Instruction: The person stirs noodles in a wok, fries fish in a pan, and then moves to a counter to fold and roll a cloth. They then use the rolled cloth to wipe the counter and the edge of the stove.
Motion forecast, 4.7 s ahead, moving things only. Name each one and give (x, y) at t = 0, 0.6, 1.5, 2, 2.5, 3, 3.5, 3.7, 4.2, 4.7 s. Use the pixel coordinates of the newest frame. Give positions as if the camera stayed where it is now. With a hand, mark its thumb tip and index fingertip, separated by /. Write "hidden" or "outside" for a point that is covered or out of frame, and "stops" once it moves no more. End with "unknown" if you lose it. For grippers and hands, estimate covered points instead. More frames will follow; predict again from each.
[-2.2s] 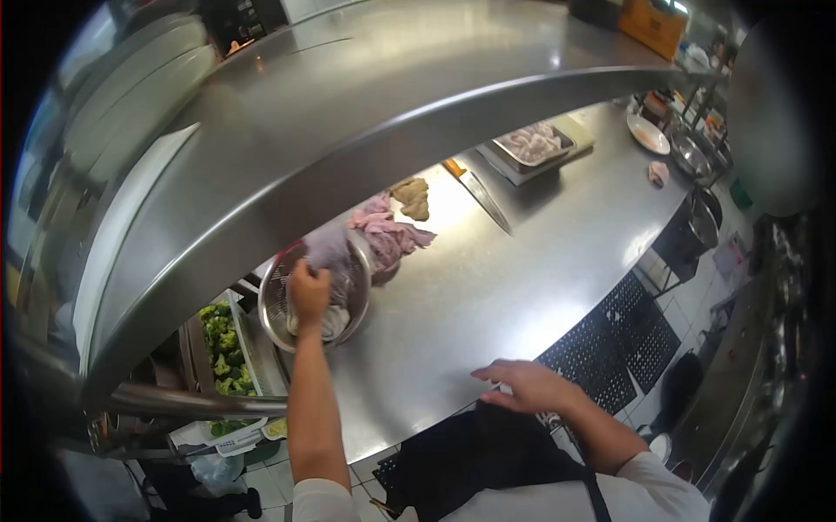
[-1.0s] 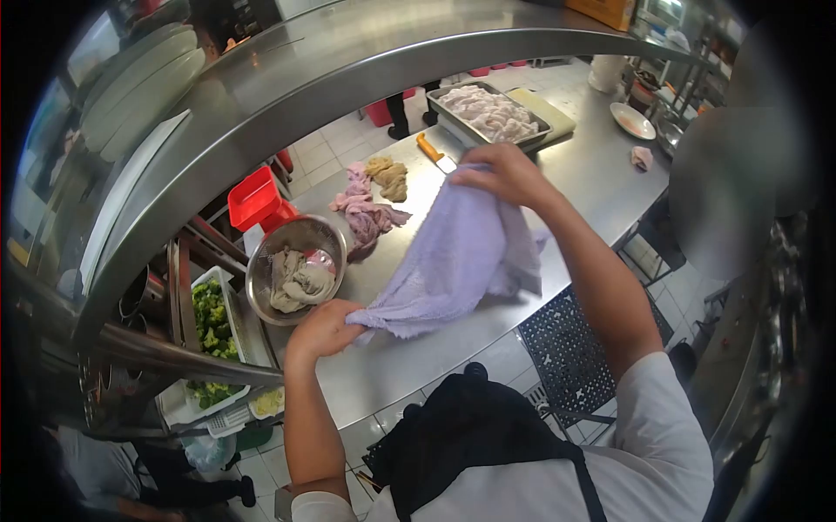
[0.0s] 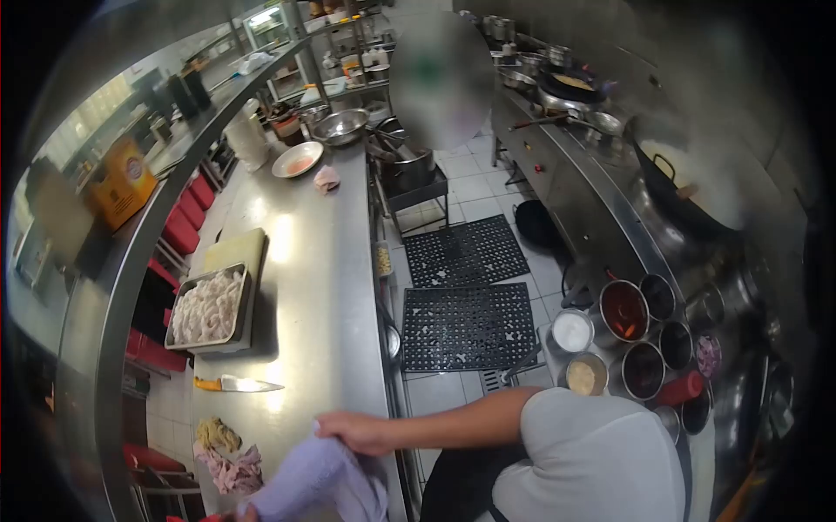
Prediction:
lavender cloth: (317, 480) (231, 421) (333, 469) (333, 465) (325, 463) stops
left hand: (242, 505)/(246, 497) (160, 484)/(156, 475) (332, 510)/(321, 508) (291, 513)/(275, 514) (336, 476)/(323, 475) (367, 259)/(358, 263) (414, 151)/(412, 149) (450, 104)/(450, 101) (522, 72)/(524, 66) (547, 74)/(545, 73)
right hand: (316, 434)/(317, 439) (190, 294)/(188, 289) (344, 434)/(340, 424) (292, 396)/(294, 392) (357, 274)/(359, 269) (467, 181)/(471, 183) (516, 172)/(522, 176) (541, 236)/(543, 240) (524, 250)/(522, 253) (486, 218)/(485, 221)

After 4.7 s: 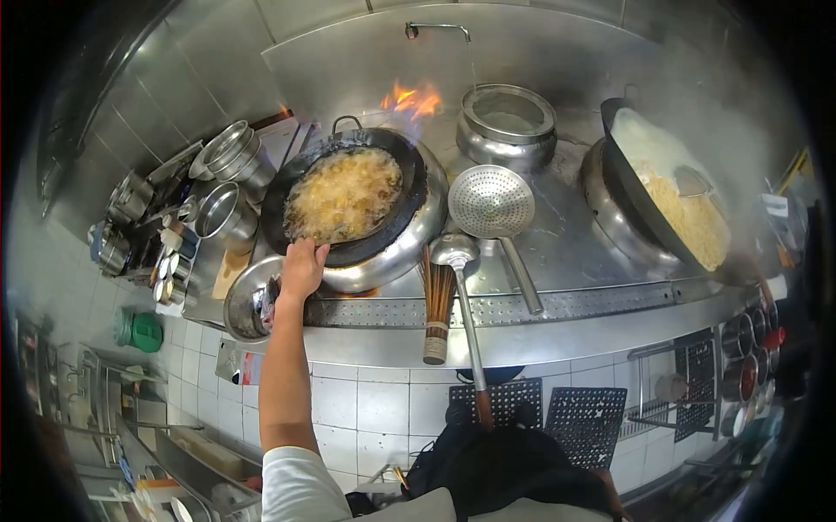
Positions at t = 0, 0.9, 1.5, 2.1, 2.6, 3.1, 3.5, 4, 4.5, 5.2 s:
left hand: (326, 249)/(316, 250) (332, 243)/(323, 245) (325, 245)/(307, 225) (704, 494)/(716, 481) (727, 481)/(732, 477) unknown
right hand: (583, 475)/(585, 476) (569, 471)/(570, 469) (577, 477)/(574, 479) outside outside outside unknown

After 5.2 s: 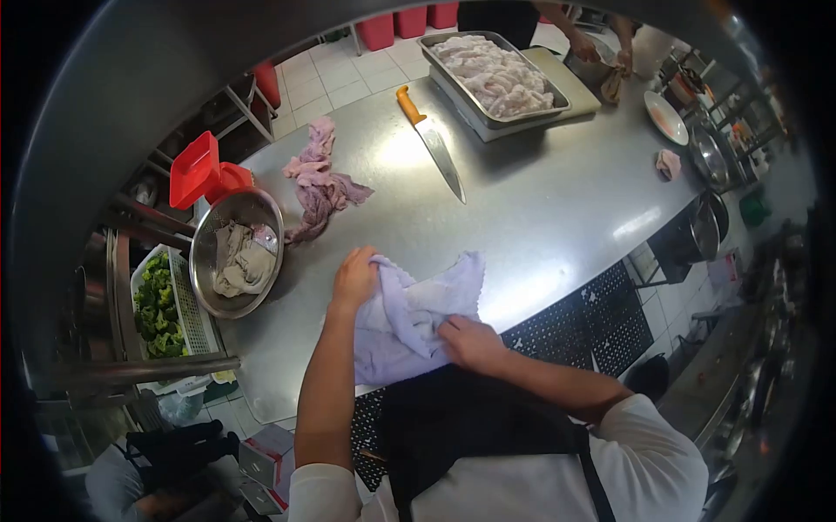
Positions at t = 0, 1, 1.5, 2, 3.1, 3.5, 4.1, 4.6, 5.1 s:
lavender cloth: (411, 317) (401, 318) (370, 286) (383, 275) (347, 205) (396, 297) (398, 294) (390, 288) (392, 288)
left hand: (373, 263)/(371, 256) (331, 299)/(324, 298) (223, 316)/(203, 297) (235, 311)/(224, 303) (194, 331)/(187, 303) (361, 409)/(364, 398) (342, 263)/(322, 244) (362, 395)/(358, 385) (357, 397)/(354, 393)
right hand: (442, 356)/(445, 336) (463, 252)/(471, 245) (536, 219)/(527, 191) (608, 155)/(606, 149) (536, 144)/(537, 128) (503, 333)/(497, 334) (404, 245)/(414, 204) (497, 335)/(487, 323) (502, 327)/(495, 320)

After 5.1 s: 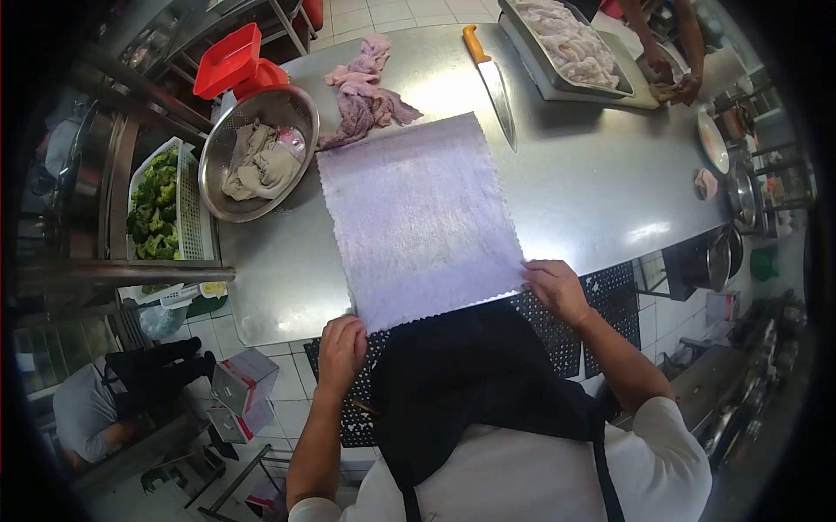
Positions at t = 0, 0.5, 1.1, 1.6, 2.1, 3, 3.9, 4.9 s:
left hand: (362, 331)/(361, 325) (359, 346)/(366, 335) (352, 262)/(336, 257) (344, 277)/(329, 276) (413, 282)/(389, 246) (333, 220)/(339, 209) (372, 291)/(365, 263) (333, 221)/(316, 213)
right hand: (531, 286)/(527, 276) (536, 297)/(531, 291) (511, 217)/(515, 210) (513, 218)/(524, 213) (460, 258)/(464, 211) (498, 156)/(488, 149) (506, 246)/(498, 210) (494, 177)/(506, 163)

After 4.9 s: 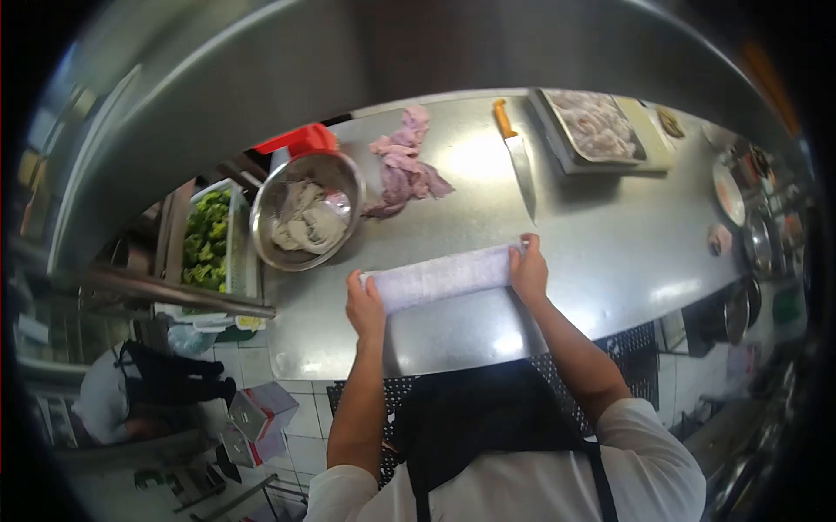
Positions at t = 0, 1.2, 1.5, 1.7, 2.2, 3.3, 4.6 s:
lavender cloth: (441, 277) (411, 434) outside outside outside outside outside
left hand: (370, 280)/(355, 271) (358, 330)/(367, 308) outside outside outside outside outside
right hand: (514, 250)/(526, 237) (474, 492)/(488, 493) outside outside outside outside outside

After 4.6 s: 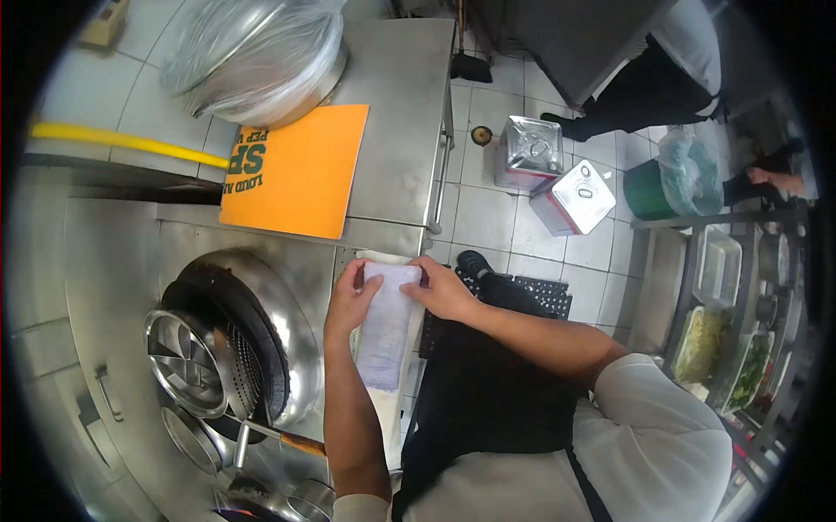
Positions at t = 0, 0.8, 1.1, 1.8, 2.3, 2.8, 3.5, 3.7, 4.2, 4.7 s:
lavender cloth: (385, 324) (391, 303) (386, 295) (378, 335) (381, 340) (386, 323) (379, 327) (378, 329) (376, 320) (381, 318)
left hand: (379, 280)/(373, 263) (376, 268)/(365, 253) (380, 271)/(356, 253) (385, 361)/(355, 362) (411, 364)/(417, 359) (394, 354)/(404, 356) (387, 354)/(398, 374) (386, 348)/(394, 372) (383, 348)/(382, 367) (387, 350)/(390, 352)
right hand: (404, 289)/(411, 270) (407, 274)/(413, 262) (413, 275)/(417, 259) (390, 277)/(361, 264) (358, 346)/(348, 342) (369, 351)/(357, 343) (366, 345)/(350, 354) (362, 344)/(348, 356) (352, 334)/(349, 358) (362, 354)/(347, 359)

